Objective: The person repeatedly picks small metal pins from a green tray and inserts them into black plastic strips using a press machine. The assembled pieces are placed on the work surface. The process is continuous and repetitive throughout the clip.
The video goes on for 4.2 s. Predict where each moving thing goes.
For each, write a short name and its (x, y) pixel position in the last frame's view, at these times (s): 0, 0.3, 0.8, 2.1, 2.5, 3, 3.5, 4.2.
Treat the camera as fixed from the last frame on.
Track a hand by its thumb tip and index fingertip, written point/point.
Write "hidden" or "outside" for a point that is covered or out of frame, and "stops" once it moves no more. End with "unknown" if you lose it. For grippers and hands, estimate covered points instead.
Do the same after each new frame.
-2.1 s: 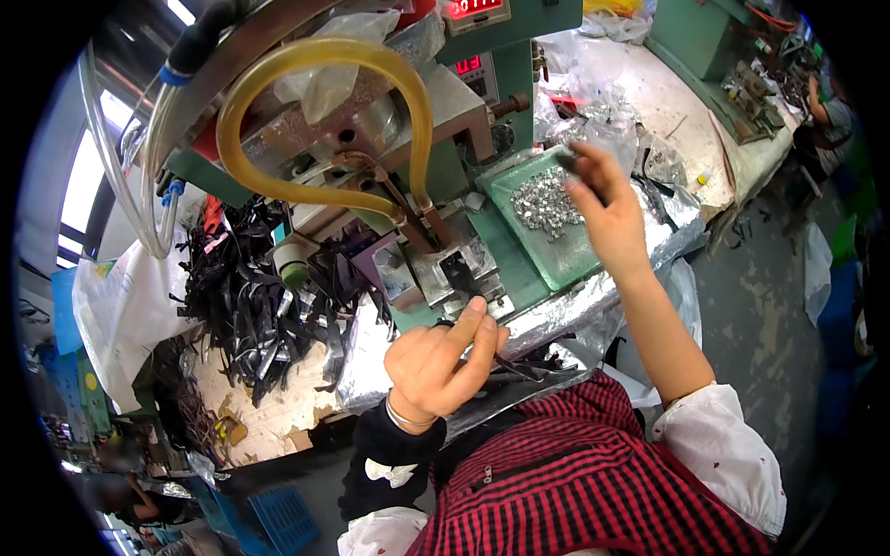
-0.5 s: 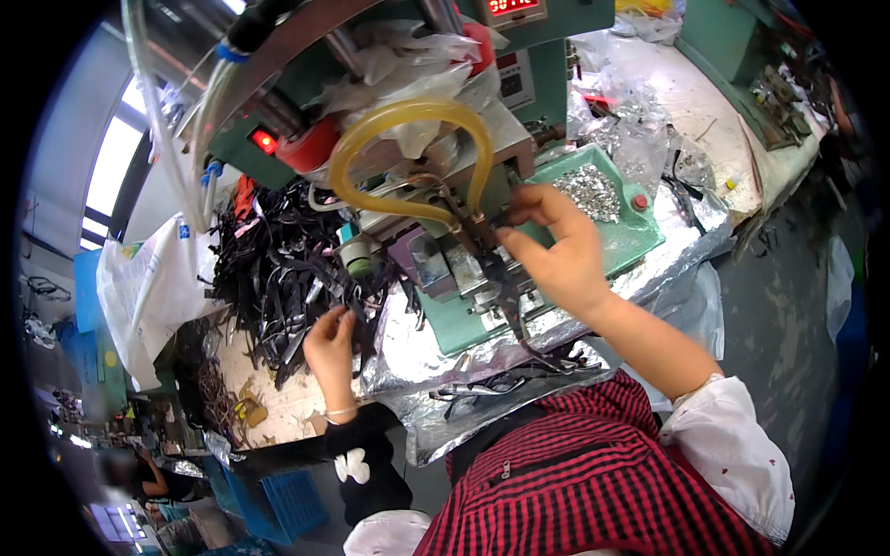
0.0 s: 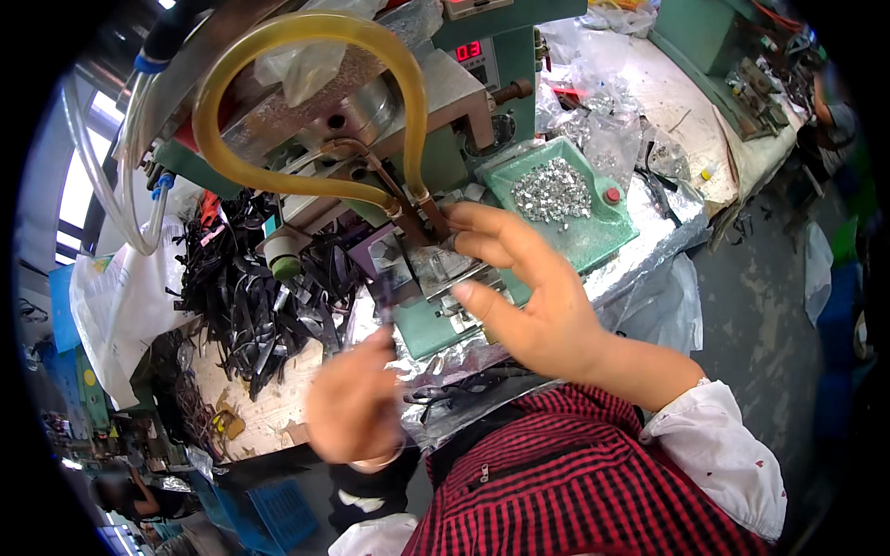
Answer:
black plastic strip: (388, 303) (462, 279) (471, 293) (471, 293) hidden hidden hidden hidden
black plastic strip: hidden hidden hidden (323, 334) (427, 289) (463, 277) (477, 294) (477, 294)
left hand: (384, 357)/(372, 344) (489, 326)/(494, 325) (491, 363)/(486, 349) (283, 319)/(285, 304) (422, 333)/(421, 322) (487, 320)/(491, 316) (310, 379)/(306, 370) (305, 314)/(309, 308)
right hand: (472, 273)/(468, 211) (581, 197)/(579, 168) (564, 229)/(567, 221) (465, 239)/(472, 197) (498, 287)/(486, 218) (587, 215)/(584, 203) (588, 227)/(588, 218) (570, 242)/(567, 228)

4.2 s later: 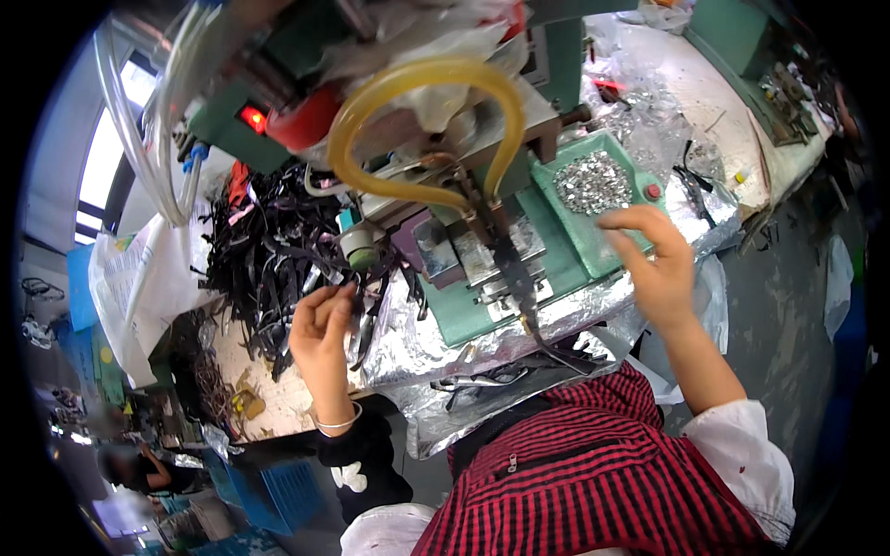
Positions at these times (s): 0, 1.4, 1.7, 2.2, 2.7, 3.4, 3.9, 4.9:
black plastic strip: (357, 299) (503, 263) (514, 285) (514, 285) (514, 285) hidden hidden hidden
black plastic strip: hidden hidden hidden hidden (362, 288) (502, 260) (506, 264) (515, 286)
left hand: (335, 296)/(340, 290) (530, 317)/(529, 309) (470, 382)/(472, 371) (325, 271)/(328, 257) (343, 291)/(350, 285) (527, 311)/(526, 301) (529, 307)/(535, 301) (321, 290)/(321, 288)
right hand: (611, 235)/(608, 220) (619, 227)/(622, 218) (612, 227)/(616, 220) (621, 223)/(623, 212) (519, 218)/(520, 198) (582, 225)/(577, 199) (606, 226)/(609, 219) (602, 221)/(606, 214)

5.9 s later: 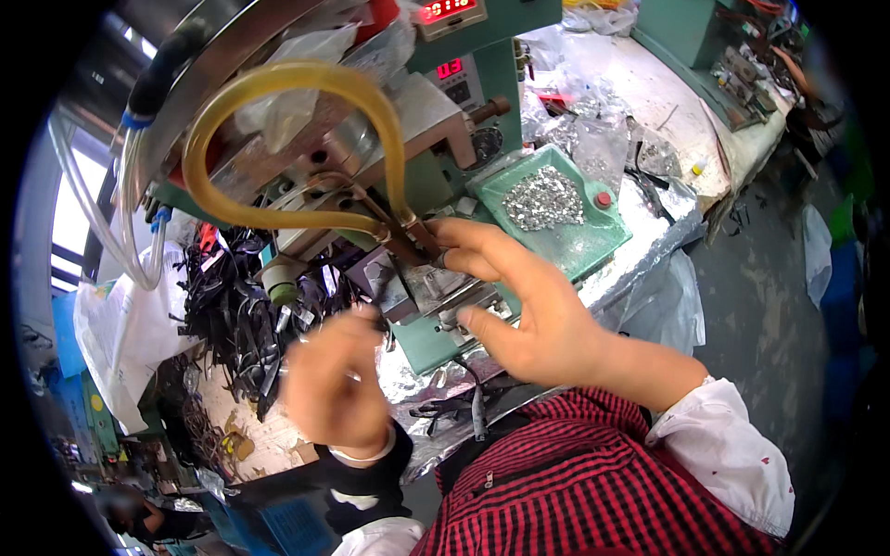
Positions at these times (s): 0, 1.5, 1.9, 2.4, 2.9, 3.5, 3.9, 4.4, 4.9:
black plastic strip: (378, 299) (469, 324) (469, 324) (469, 324) hidden hidden hidden hidden hidden
black plastic strip: hidden (321, 358) (335, 336) (326, 305) (456, 293) (464, 315) (464, 315) (464, 315) hidden
black plastic strip: hidden hidden hidden hidden hidden hidden (328, 365) (340, 343) (358, 337)
left hand: (368, 325)/(360, 318) (336, 376)/(326, 377) (317, 346)/(320, 334) (297, 311)/(299, 301) (492, 335)/(491, 334) (353, 411)/(343, 403) (330, 382)/(322, 384) (340, 357)/(334, 352) (342, 344)/(327, 338)
right hand: (477, 295)/(456, 223) (590, 231)/(587, 220) (496, 250)/(490, 229) (441, 292)/(448, 217) (586, 177)/(585, 158) (575, 229)/(576, 221) (567, 226)/(563, 216) (476, 246)/(471, 219) (447, 305)/(451, 227)

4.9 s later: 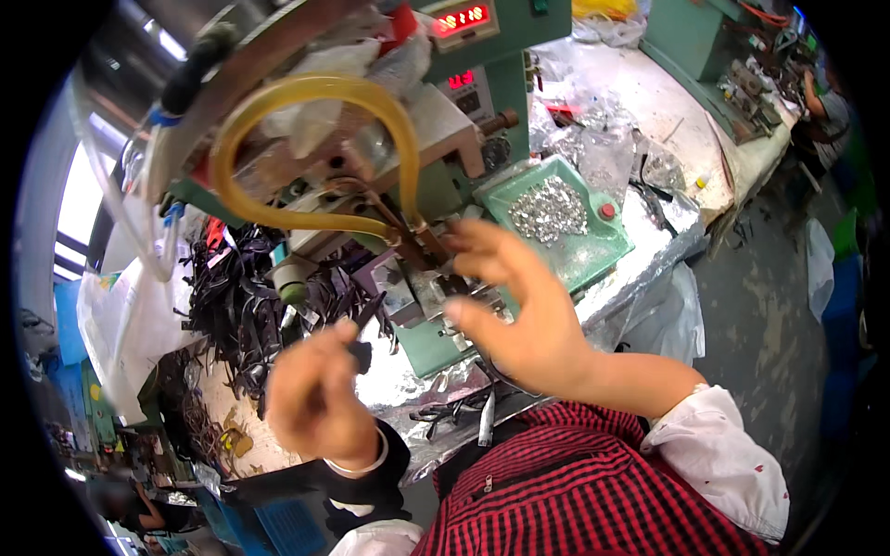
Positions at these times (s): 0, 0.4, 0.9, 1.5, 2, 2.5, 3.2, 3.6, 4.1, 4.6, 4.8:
black plastic strip: (362, 334) (460, 292) (467, 293) (471, 307) (471, 307) hidden hidden hidden hidden hidden hidden
black plastic strip: hidden hidden hidden hidden (315, 302) (372, 335) (463, 297) (472, 310) stops
black plastic strip: hidden hidden hidden hidden hidden hidden hidden hidden (319, 328) (342, 336) (326, 319)
left hand: (346, 340)/(332, 333) (491, 331)/(493, 326) (489, 350)/(486, 336) (321, 306)/(309, 310) (312, 317)/(320, 306) (382, 378)/(371, 372) (491, 338)/(491, 332) (332, 387)/(324, 381) (321, 341)/(315, 347) (322, 332)/(323, 323) (278, 329)/(286, 314)
right hand: (450, 306)/(457, 229) (567, 241)/(558, 229) (565, 247)/(571, 240) (564, 233)/(561, 224) (479, 248)/(474, 224) (470, 286)/(464, 234) (573, 243)/(572, 234) (577, 235)/(574, 223) (598, 246)/(596, 236) (467, 258)/(470, 223) (455, 267)/(463, 217)

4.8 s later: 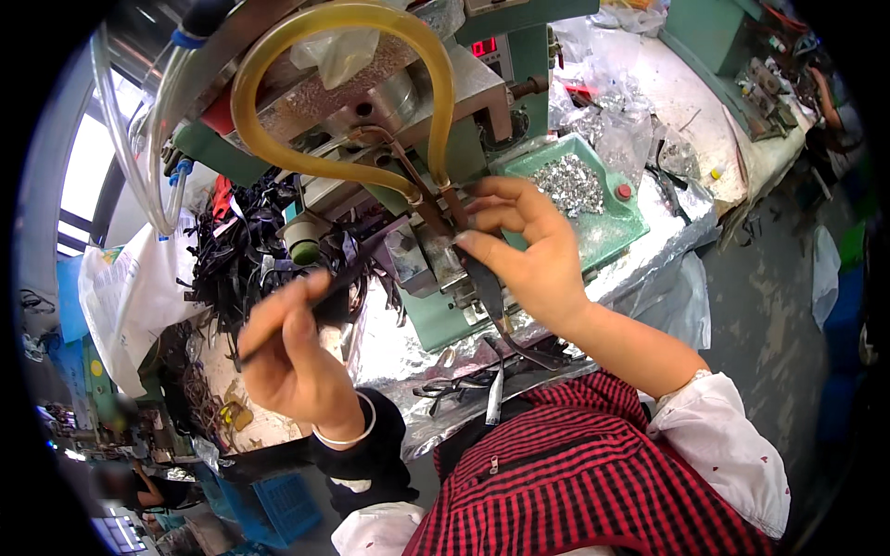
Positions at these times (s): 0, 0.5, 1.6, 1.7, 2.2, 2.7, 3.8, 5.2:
black plastic strip: (334, 289) (475, 270) (487, 287) (487, 287) (487, 287) hidden hidden hidden
black plastic strip: hidden hidden (353, 292) (353, 299) (349, 306) (413, 267) (486, 284) hidden
left hand: (284, 299)/(292, 284) (510, 321)/(501, 313) (352, 332)/(348, 329) (350, 328)/(349, 318) (331, 306)/(338, 305) (415, 307)/(415, 303) (406, 402)/(394, 392) (326, 287)/(320, 281)
right hand: (468, 240)/(478, 190) (578, 223)/(571, 209) (571, 176)/(563, 163) (588, 185)/(582, 171) (480, 225)/(485, 190) (500, 274)/(488, 204) (596, 223)/(596, 216) (468, 263)/(475, 190)

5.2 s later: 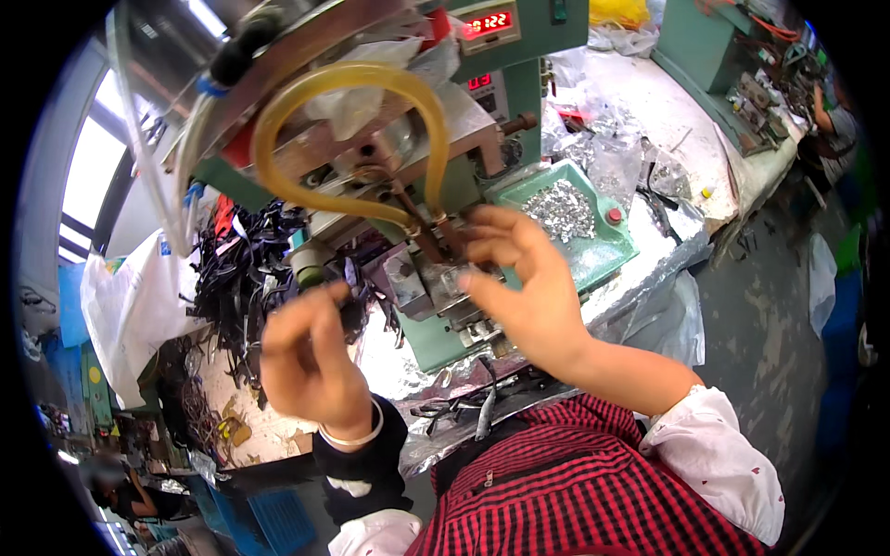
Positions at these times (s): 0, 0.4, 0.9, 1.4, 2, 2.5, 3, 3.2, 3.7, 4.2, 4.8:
black plastic strip: (350, 299) (467, 288) (469, 288) (483, 307) (483, 307) (484, 307) hidden hidden hidden hidden hidden
black plastic strip: hidden hidden hidden hidden (295, 294) (347, 333) (471, 275) (471, 287) (476, 283) (476, 283) (507, 292)
left hand: (333, 308)/(327, 302) (497, 332)/(496, 324) (495, 331)/(497, 323) (323, 340)/(321, 325) (310, 305)/(275, 285) (291, 323)/(313, 286) (486, 319)/(490, 308) (491, 325)/(497, 315) (499, 323)/(498, 320) (495, 323)/(493, 316) (309, 379)/(298, 384)
right hand: (465, 288)/(473, 219) (583, 242)/(571, 225) (585, 249)/(590, 242) (565, 237)/(564, 226) (533, 255)/(529, 241) (466, 265)/(476, 210) (577, 263)/(566, 245) (581, 234)/(570, 220) (575, 219)/(565, 204) (585, 247)/(587, 239) (568, 227)/(561, 215)

